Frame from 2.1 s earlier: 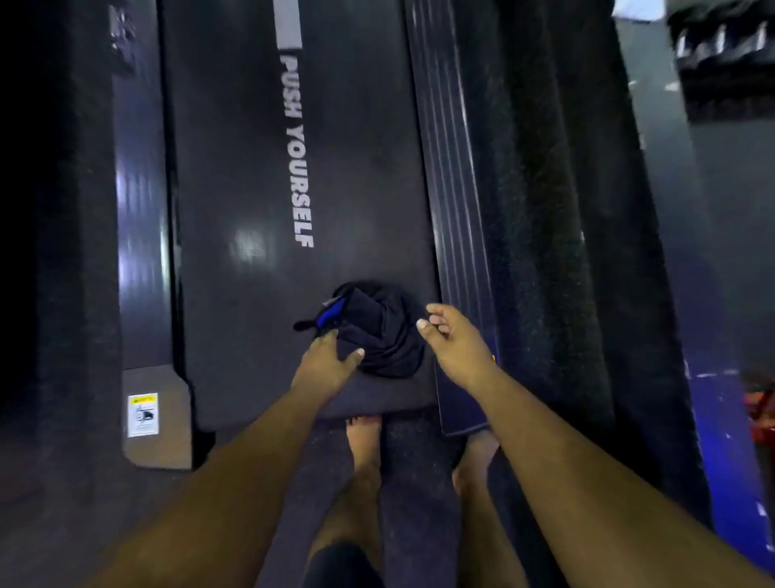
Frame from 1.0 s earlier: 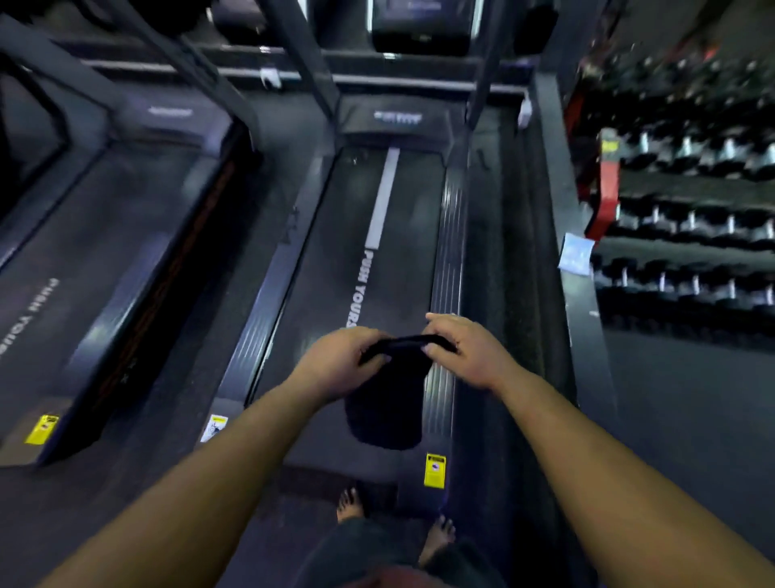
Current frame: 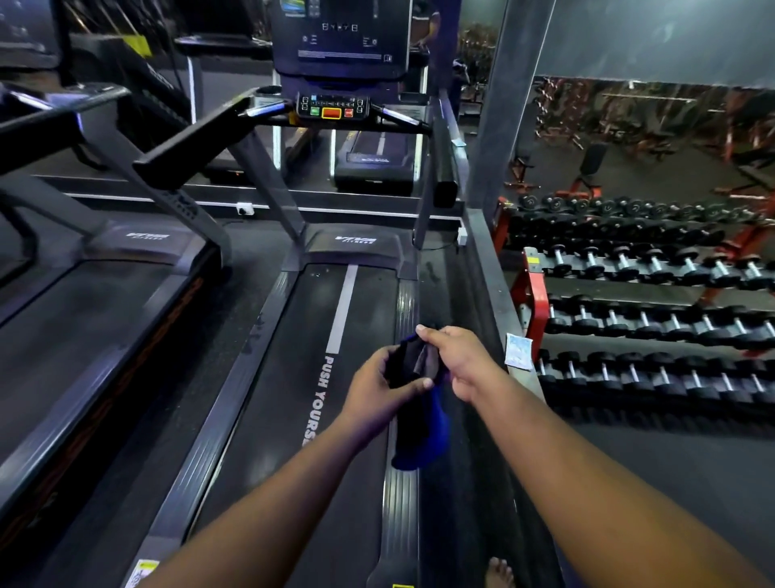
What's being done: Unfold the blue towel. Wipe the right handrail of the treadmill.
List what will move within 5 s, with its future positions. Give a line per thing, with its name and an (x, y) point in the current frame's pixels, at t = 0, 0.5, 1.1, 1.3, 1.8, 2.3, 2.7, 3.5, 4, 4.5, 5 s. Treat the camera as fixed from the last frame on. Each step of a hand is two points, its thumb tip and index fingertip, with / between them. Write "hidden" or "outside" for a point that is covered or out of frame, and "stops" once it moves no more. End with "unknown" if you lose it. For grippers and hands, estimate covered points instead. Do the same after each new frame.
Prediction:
blue and black towel: (419, 406) (458, 339) (468, 236) (475, 277) (480, 163) (455, 172) (449, 190) (448, 167) (442, 157) (443, 142) (445, 129)
left hand: (427, 381)/(412, 356) (444, 289)/(452, 288) (448, 210)/(446, 223) (462, 254)/(434, 258) (455, 163)/(444, 168) (448, 151)/(430, 148) (453, 151)/(431, 151) (455, 146)/(429, 139) (465, 148)/(436, 146) (466, 138)/(435, 133) (467, 142)/(438, 134)
right hand: (417, 326)/(430, 340) (479, 320)/(468, 312) (488, 201)/(474, 213) (478, 248)/(477, 245) (487, 135)/(500, 121) (445, 147)/(448, 135) (453, 167)/(454, 174) (438, 144)/(455, 136) (440, 145)/(443, 134) (435, 130)/(430, 124) (436, 124)/(431, 120)

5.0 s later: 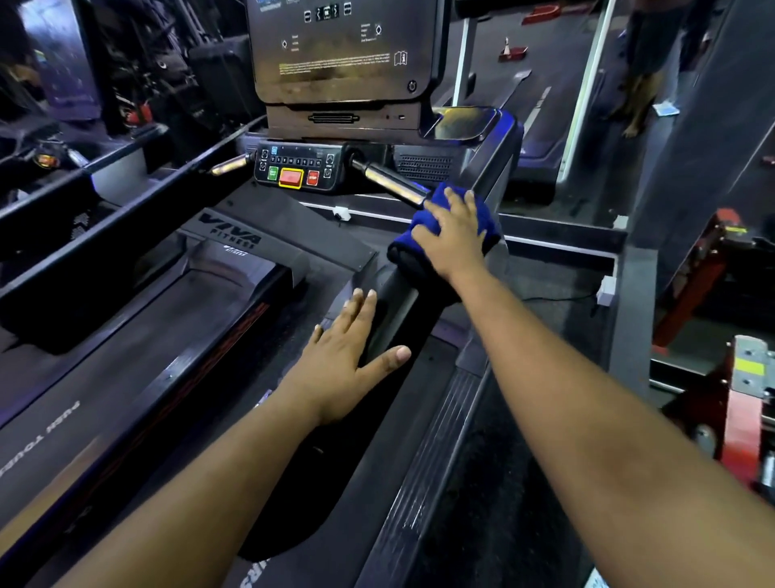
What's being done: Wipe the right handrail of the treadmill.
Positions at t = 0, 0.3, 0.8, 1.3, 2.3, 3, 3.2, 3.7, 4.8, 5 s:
blue and black towel: (442, 240) (438, 255) (421, 280) (436, 251) (354, 353) (303, 485) (362, 401) (423, 280) (463, 197) (468, 182)
left hand: (403, 352)/(372, 291) (403, 350)/(373, 291) (403, 351)/(370, 289) (399, 351)/(359, 284) (269, 508)/(243, 381) (204, 535)/(232, 398) (294, 492)/(292, 367) (401, 347)/(368, 277) (457, 251)/(408, 208) (465, 237)/(412, 199)
right hand: (408, 239)/(417, 215) (425, 237)/(438, 207) (409, 250)/(420, 222) (404, 233)/(414, 207) (300, 362)/(327, 346) (278, 472)/(338, 402) (338, 378)/(400, 349) (396, 265)/(425, 227) (438, 189)/(444, 160) (436, 188)/(444, 167)

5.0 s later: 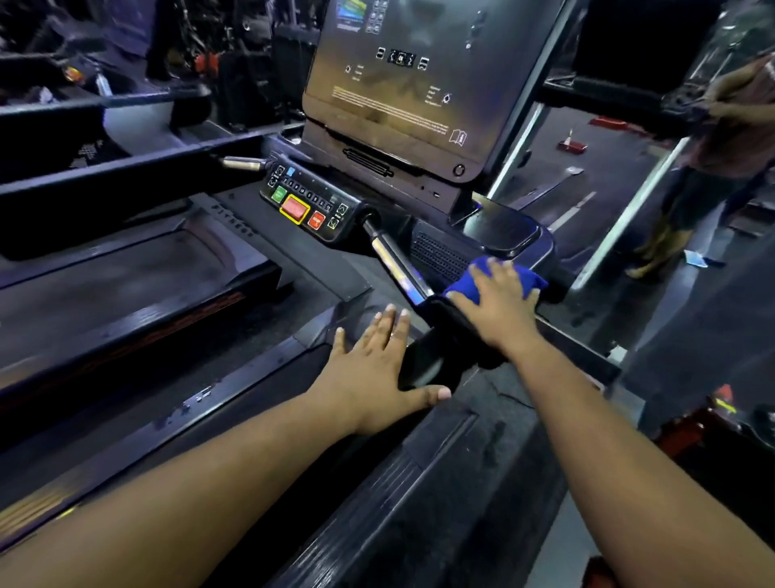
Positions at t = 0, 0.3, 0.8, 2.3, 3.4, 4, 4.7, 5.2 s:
blue and black towel: (478, 306) (503, 288) (477, 314) (405, 282) (354, 377) (294, 426) (300, 419) (116, 526)
left hand: (445, 392)/(405, 309) (451, 389)/(414, 305) (447, 375)/(391, 294) (433, 396)/(380, 316) outside/(183, 486) outside/(189, 489) outside/(184, 502) (22, 556)/(118, 496)
right hand: (440, 300)/(459, 274) (478, 277)/(487, 251) (462, 319)/(476, 286) (397, 294)/(394, 239) (312, 390)/(353, 340) (261, 424)/(314, 383) (275, 424)/(327, 397) (67, 547)/(196, 506)

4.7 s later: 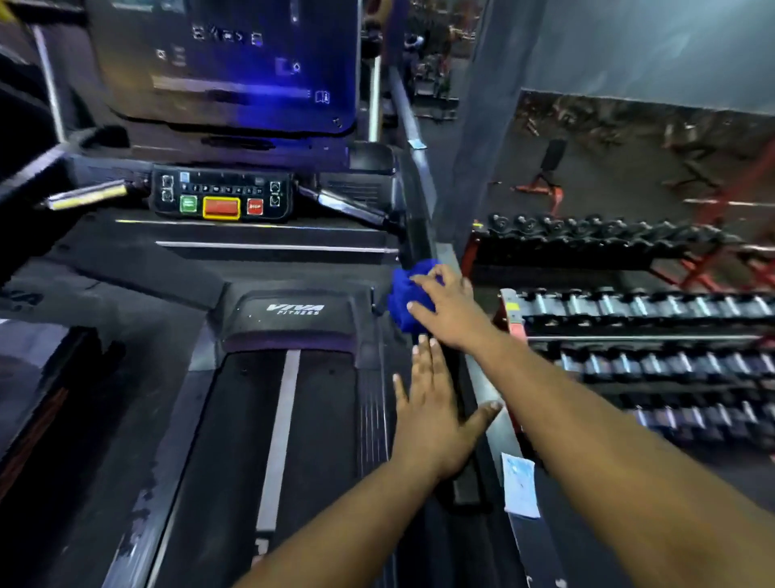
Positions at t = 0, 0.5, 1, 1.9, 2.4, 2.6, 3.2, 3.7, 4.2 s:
blue and black towel: (414, 297) (431, 358) (443, 346) (417, 284) (414, 241) (415, 273) (414, 293) (429, 398) (434, 432)
left hand: (500, 402)/(433, 340) (421, 389)/(410, 359) (430, 369)/(430, 346) (410, 264)/(414, 265) (371, 236)/(394, 210) (363, 232)/(388, 207) (370, 266)/(397, 232) (376, 320)/(403, 269) (387, 384)/(421, 324)
right hand: (410, 305)/(413, 281) (421, 384)/(442, 333) (412, 327)/(458, 316) (419, 269)/(452, 255) (395, 269)/(400, 230) (395, 304)/(403, 273) (396, 314)/(405, 291) (412, 410)/(413, 382) (413, 461)/(424, 392)

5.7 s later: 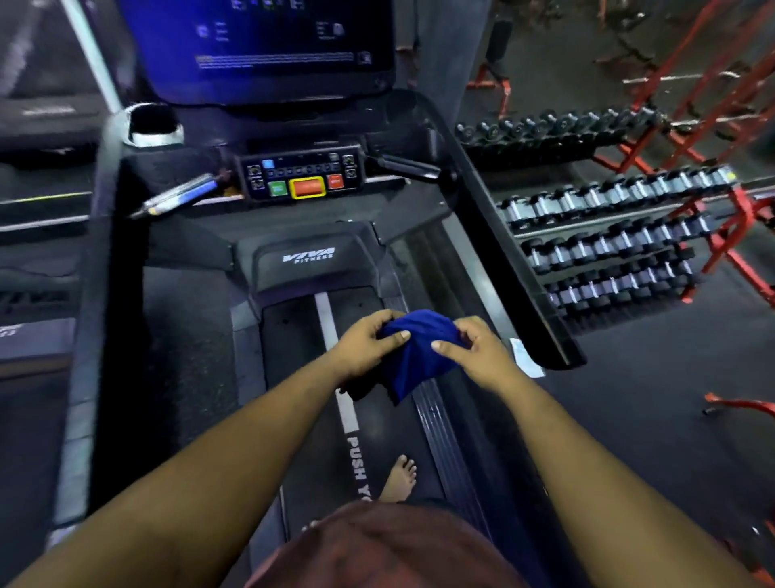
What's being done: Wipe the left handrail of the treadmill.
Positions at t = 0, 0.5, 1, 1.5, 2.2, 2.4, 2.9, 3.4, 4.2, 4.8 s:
blue and black towel: (409, 352) (290, 420) (194, 433) (67, 460) (69, 428) (79, 468) (80, 397) (92, 395) (90, 394) (91, 306)
left hand: (404, 340)/(402, 328) (252, 403)/(252, 386) (172, 461)/(184, 452) (20, 515)/(44, 539) outside/(2, 452) (9, 463)/(21, 437) (20, 440)/(12, 416) (40, 429)/(40, 404) (38, 437)/(25, 410) (62, 363)/(39, 353)
right hand: (429, 345)/(438, 343) (271, 378)/(284, 393) (192, 427)/(179, 407) (82, 388)/(83, 371) (62, 440)/(68, 391) (72, 462)/(93, 408) (51, 402)/(83, 345) (51, 401)/(108, 351) (52, 405)/(83, 352) (53, 309)/(58, 270)

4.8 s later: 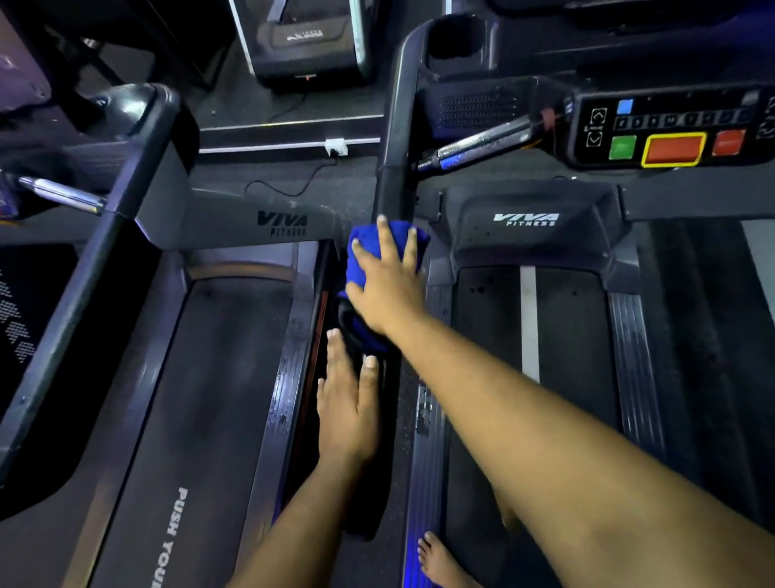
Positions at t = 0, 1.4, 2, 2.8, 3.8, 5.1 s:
blue and black towel: (379, 276) (403, 369) (385, 405) (552, 374) (496, 120) (472, 149)
left hand: (368, 355)/(338, 324) (368, 339)/(347, 306) (355, 430)/(328, 387) (579, 327)/(542, 316) (469, 116)/(454, 111) (428, 152)/(409, 119)
right hand: (349, 273)/(357, 229) (369, 354)/(391, 335) (375, 405)/(398, 361) (570, 318)/(566, 260) (488, 126)/(496, 69) (458, 183)/(455, 142)

